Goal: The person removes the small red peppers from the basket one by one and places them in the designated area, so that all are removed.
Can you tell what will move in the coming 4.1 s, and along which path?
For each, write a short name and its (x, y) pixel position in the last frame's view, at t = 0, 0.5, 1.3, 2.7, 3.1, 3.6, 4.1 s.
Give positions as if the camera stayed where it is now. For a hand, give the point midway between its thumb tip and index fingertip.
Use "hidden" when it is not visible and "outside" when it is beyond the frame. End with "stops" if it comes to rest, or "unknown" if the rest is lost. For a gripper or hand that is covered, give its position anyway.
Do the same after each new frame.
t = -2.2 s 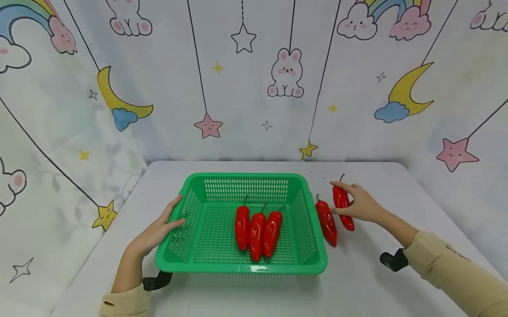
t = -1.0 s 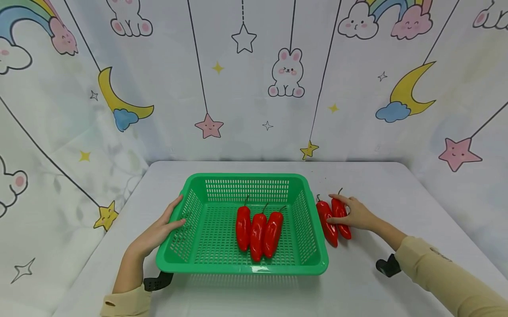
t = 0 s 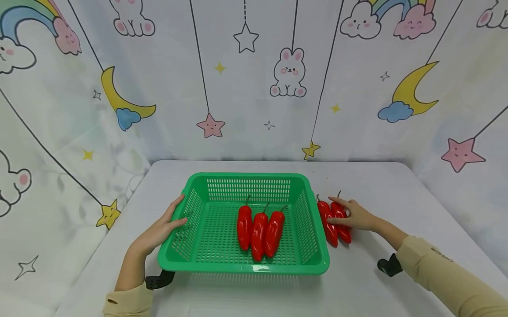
right hand: (332, 211) (333, 212) (335, 203) (322, 191) (315, 189) (306, 188) (292, 189)

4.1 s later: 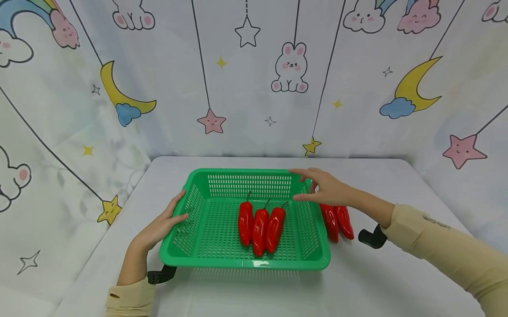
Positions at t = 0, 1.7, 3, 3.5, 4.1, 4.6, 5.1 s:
right hand: (294, 186) (244, 197) (234, 211) (232, 212) (230, 215) (230, 217) (228, 219)

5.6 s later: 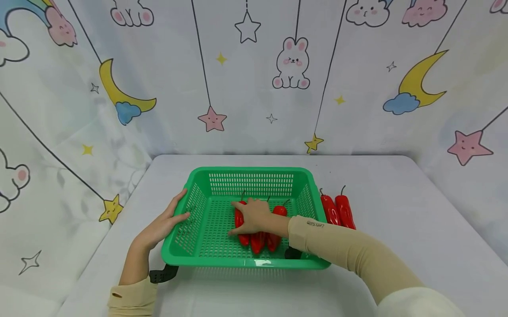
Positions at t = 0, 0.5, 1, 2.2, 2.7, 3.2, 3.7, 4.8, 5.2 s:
red pepper: (240, 223) (240, 223) (239, 223) (239, 219) (242, 213) (251, 206) (266, 197) (316, 189) (329, 186)
right hand: (230, 218) (230, 219) (230, 219) (229, 213) (231, 207) (238, 200) (254, 193) (303, 182) (317, 180)

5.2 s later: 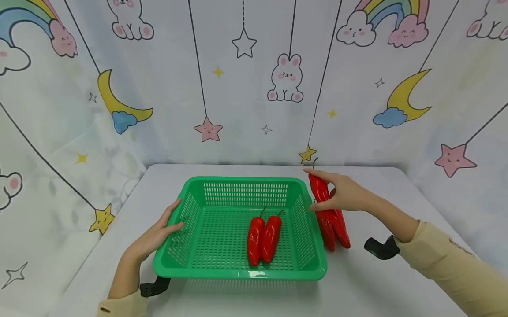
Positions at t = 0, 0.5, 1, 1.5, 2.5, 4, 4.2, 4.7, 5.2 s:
red pepper: (321, 196) (332, 197) (353, 201) (361, 202) (357, 218) (354, 226) (355, 228) (357, 233) (359, 238)
right hand: (310, 190) (323, 189) (340, 192) (350, 194) (349, 212) (345, 220) (345, 221) (345, 218) (347, 217)

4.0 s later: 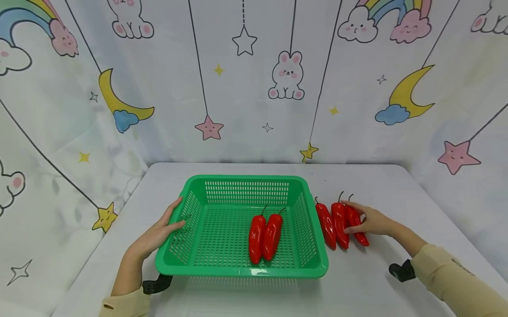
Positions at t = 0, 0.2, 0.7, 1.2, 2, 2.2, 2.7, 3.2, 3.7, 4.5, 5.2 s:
red pepper: (355, 224) (356, 226) (357, 231) (360, 236) (362, 248) stops
right hand: (346, 218) (347, 219) (346, 216) (348, 214) (351, 208) (349, 205) (336, 197) (324, 194) (304, 198) (267, 196) (243, 200)

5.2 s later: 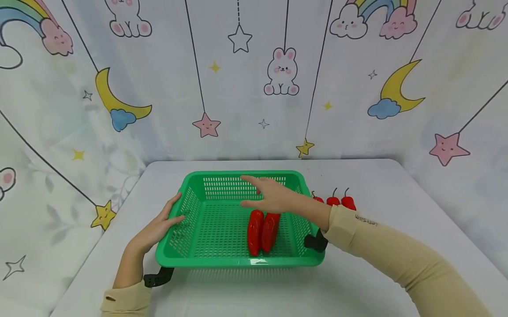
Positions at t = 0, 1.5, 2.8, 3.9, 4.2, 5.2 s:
red pepper: (255, 232) (255, 232) (252, 234) (250, 222) (251, 217) (272, 199)
right hand: (241, 191) (242, 220) (239, 229) (240, 218) (240, 213) (259, 194)

